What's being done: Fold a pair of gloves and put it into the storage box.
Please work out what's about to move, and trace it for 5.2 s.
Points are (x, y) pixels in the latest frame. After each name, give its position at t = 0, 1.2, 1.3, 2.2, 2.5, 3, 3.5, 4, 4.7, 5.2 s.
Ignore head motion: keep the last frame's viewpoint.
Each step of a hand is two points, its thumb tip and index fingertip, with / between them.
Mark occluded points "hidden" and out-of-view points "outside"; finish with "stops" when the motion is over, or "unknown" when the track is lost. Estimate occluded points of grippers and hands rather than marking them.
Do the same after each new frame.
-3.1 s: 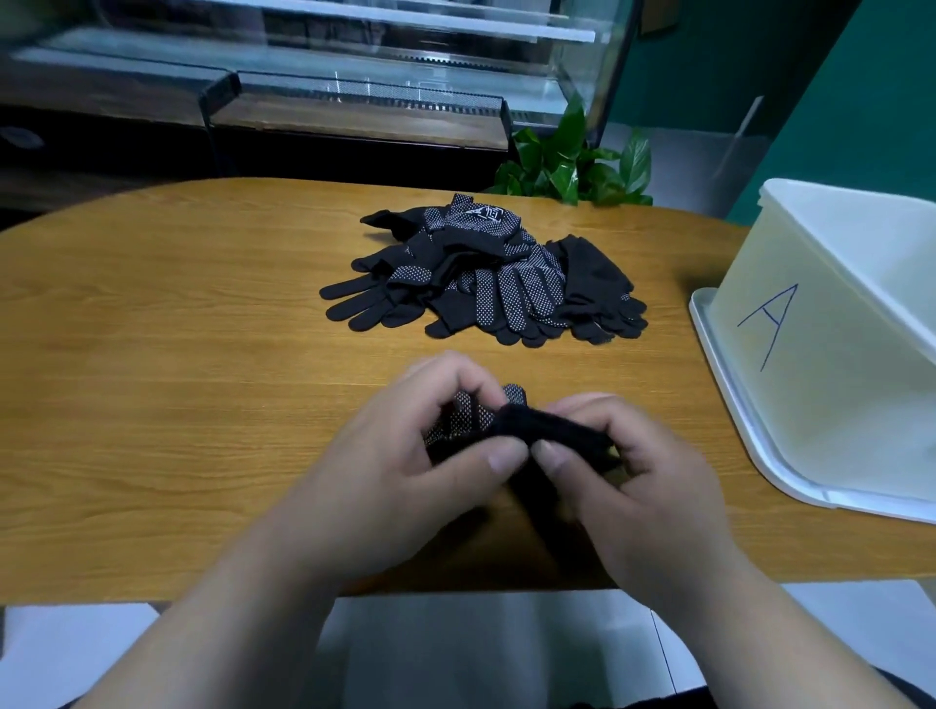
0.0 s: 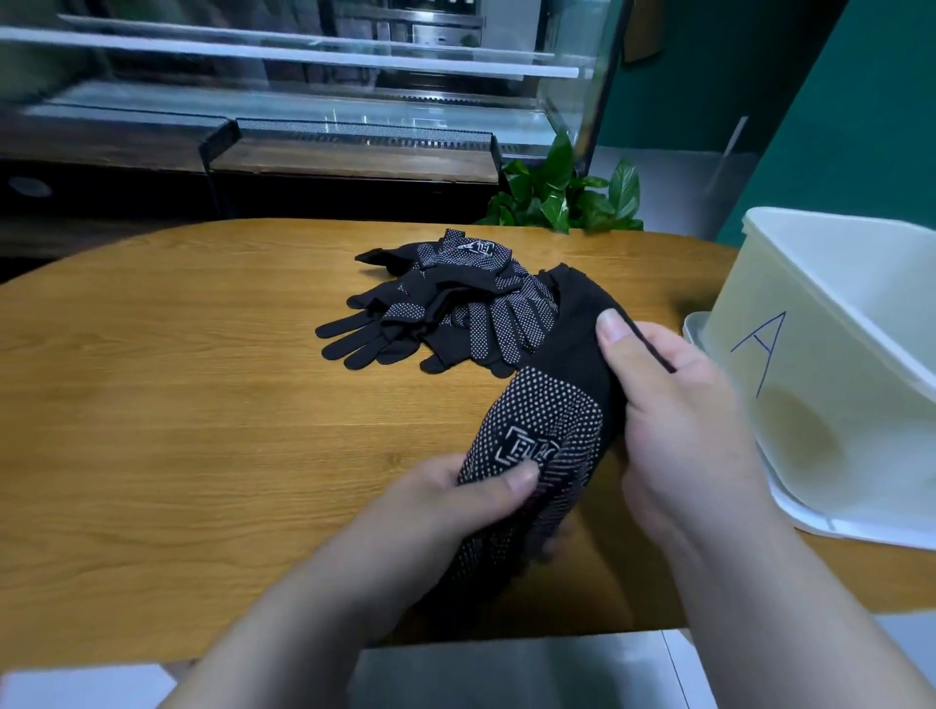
pair of black gloves with white dots: hidden (480, 552) (472, 523) (512, 553) (474, 357) (461, 273) (457, 497) (495, 512) (494, 497) (499, 517)

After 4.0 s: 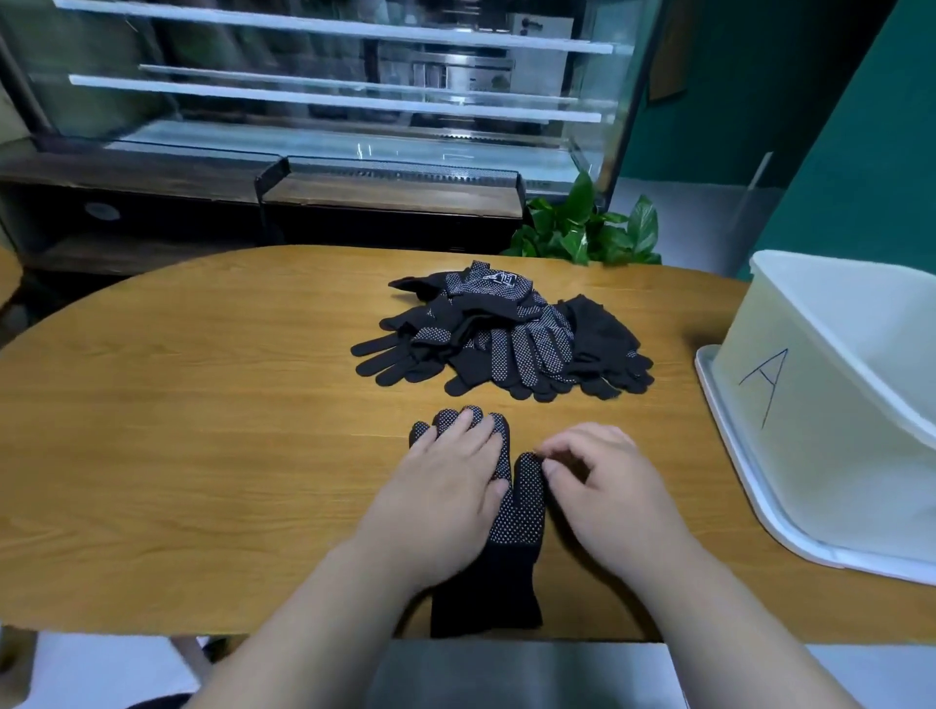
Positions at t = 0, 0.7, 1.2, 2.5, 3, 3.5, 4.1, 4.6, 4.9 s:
pair of black gloves with white dots: (509, 523) (508, 509) (512, 528) (483, 510) (482, 508) (495, 508) (499, 518) (510, 505) (508, 500)
left hand: (506, 473)/(503, 422) (540, 520)/(517, 425) (541, 633)/(517, 440) (513, 517)/(468, 416) (513, 524)/(462, 417) (519, 527)/(486, 423) (532, 585)/(490, 435) (546, 549)/(496, 417) (527, 507)/(494, 430)
right hand: (547, 463)/(534, 459) (531, 472)/(530, 453) (527, 474)/(527, 447) (490, 466)/(483, 414) (499, 458)/(485, 420) (542, 444)/(521, 419) (514, 475)/(543, 481) (532, 454)/(538, 439) (533, 470)/(534, 412)

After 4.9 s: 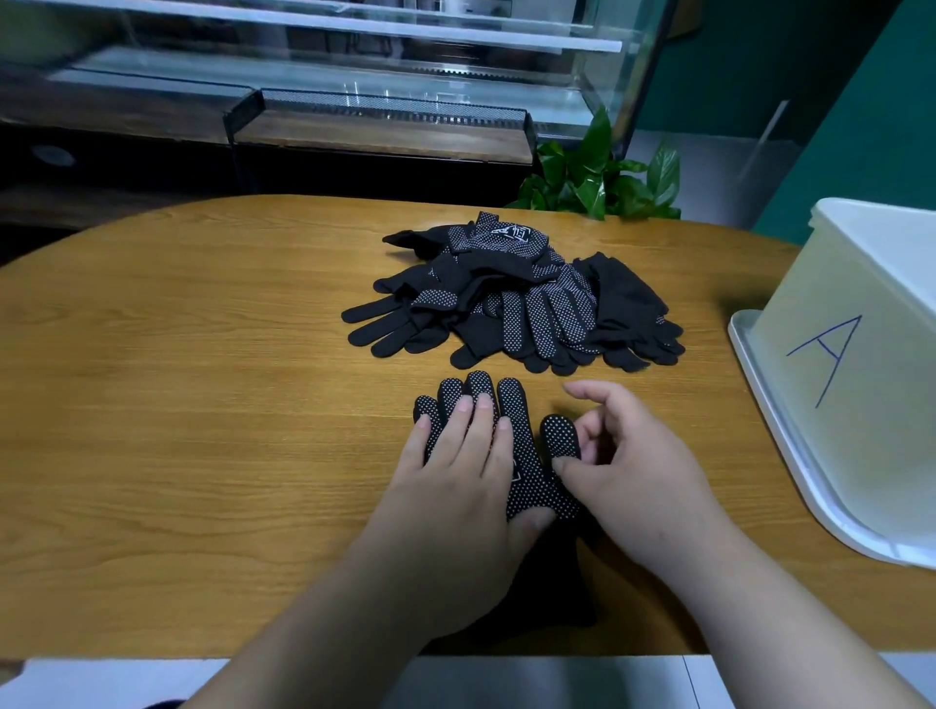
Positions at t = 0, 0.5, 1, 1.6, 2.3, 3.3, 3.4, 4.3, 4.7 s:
pair of black gloves with white dots: (529, 491) (524, 495) (497, 495) (489, 500) (487, 502) (502, 502) stops
left hand: (555, 504)/(511, 409) (524, 478)/(491, 386) (517, 500)/(466, 383) (442, 456)/(467, 372) (411, 412)/(449, 382) (444, 381)/(436, 369) (448, 381)/(441, 374) (452, 389)/(449, 381) (452, 395)/(458, 384)
right hand: (557, 456)/(560, 389) (549, 477)/(537, 469) (518, 487)/(501, 471) (519, 496)/(495, 498) (513, 494)/(481, 487) (478, 391)/(513, 384) (474, 400)/(507, 391) (476, 407)/(491, 375) (473, 408)/(470, 367)

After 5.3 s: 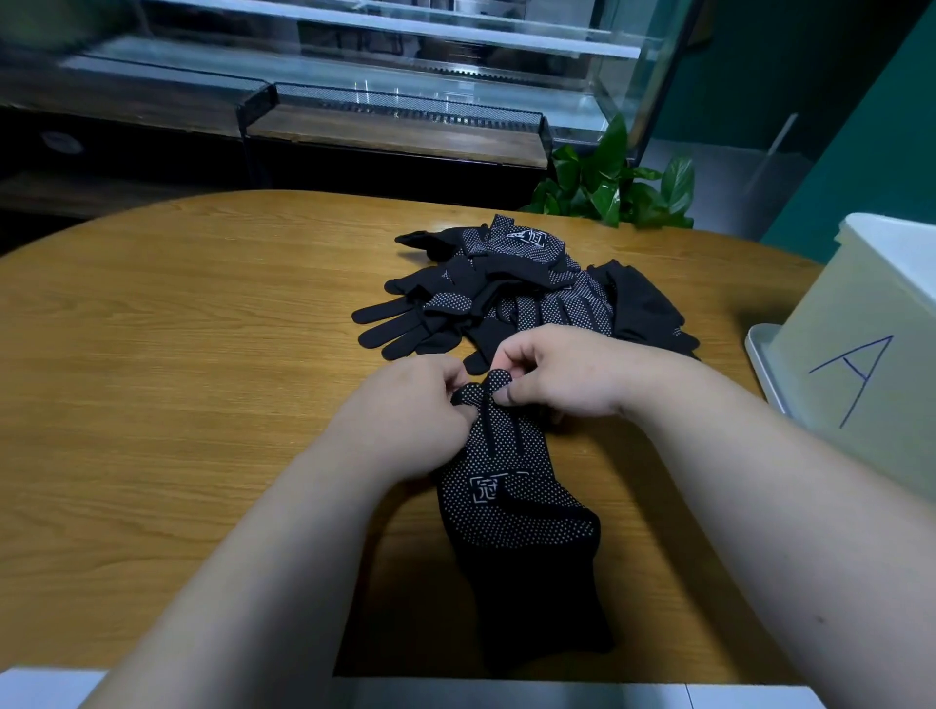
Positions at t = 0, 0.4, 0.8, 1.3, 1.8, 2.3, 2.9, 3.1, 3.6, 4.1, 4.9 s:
pair of black gloves with white dots: (516, 512) (516, 511) (528, 530) (540, 554) (533, 559) stops
left hand: (474, 397)/(460, 403) (491, 399)/(477, 387) (507, 445)/(504, 441) (512, 551)/(527, 540) (510, 576)/(527, 583) (465, 477)/(470, 469) (526, 579)/(481, 485) (525, 577)/(481, 485) (494, 529)/(476, 482) (496, 545)/(465, 482) (513, 560)/(483, 498)
right hand: (490, 398)/(500, 393) (505, 406)/(510, 395) (545, 452)/(553, 446) (568, 544)/(542, 518) (576, 610)/(553, 581) (572, 590)/(549, 592) (625, 516)/(599, 475) (591, 532)/(584, 505) (578, 552)/(582, 553) (580, 520)/(615, 418) (547, 556)/(580, 514)

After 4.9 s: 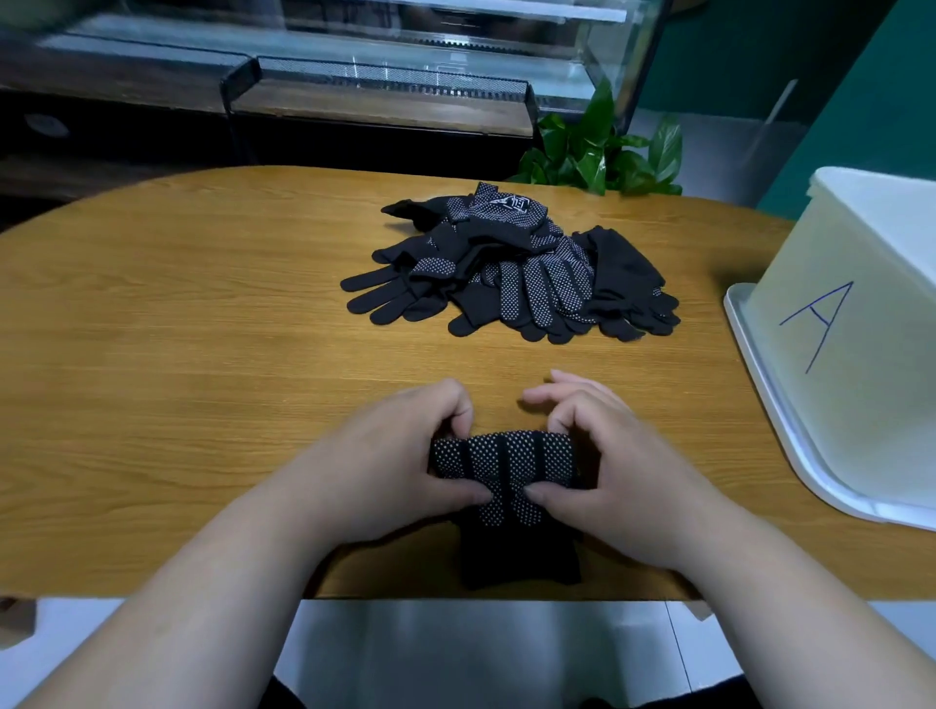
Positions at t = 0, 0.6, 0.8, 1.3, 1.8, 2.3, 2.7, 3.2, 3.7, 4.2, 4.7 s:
pair of black gloves with white dots: (506, 494) (511, 499) (511, 504) (502, 472) (503, 454) (524, 502) (532, 496) (529, 520) (532, 539) (561, 546) (674, 565)
left hand: (493, 496)/(463, 440) (485, 536)/(486, 471) (492, 553)/(499, 484) (464, 474)/(477, 450) (492, 508)/(496, 471) (494, 459)/(503, 448) (510, 504)/(472, 475) (486, 468)/(493, 465) (499, 497)/(477, 490) (518, 509)/(503, 497) (524, 480)/(526, 466)
right hand: (525, 494)/(555, 453) (558, 502)/(558, 485) (566, 497)/(551, 501) (555, 521)/(523, 508) (559, 456)/(543, 443) (550, 463)/(516, 440) (556, 454)/(546, 445) (531, 480)/(551, 484) (534, 497)/(556, 502) (563, 509)/(581, 502) (637, 483)/(629, 477)

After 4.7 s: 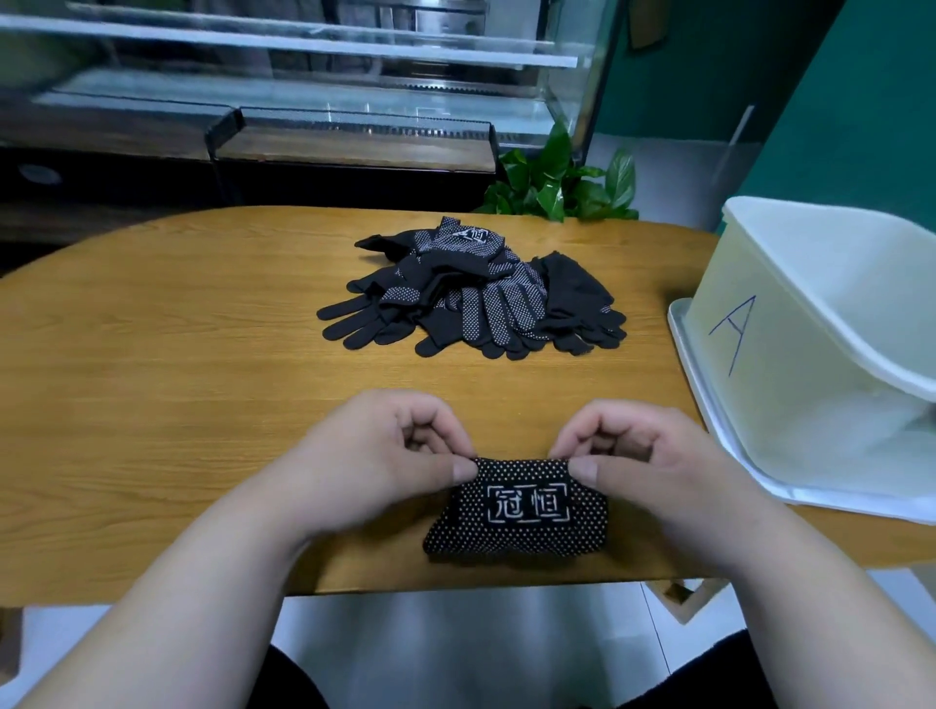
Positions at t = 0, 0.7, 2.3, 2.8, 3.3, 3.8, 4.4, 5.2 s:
pair of black gloves with white dots: (521, 509) outside (848, 391) (847, 386) (856, 337) (856, 337) (856, 337) hidden
left hand: (472, 478)/(471, 465) (851, 349)/(854, 353) (823, 406)/(836, 402) unknown
right hand: (562, 473)/(553, 468) outside (854, 394)/(860, 405) (851, 386)/(846, 395) (890, 335)/(884, 347) (917, 235)/(934, 213) (538, 367)/(558, 356) (446, 268)/(440, 243)

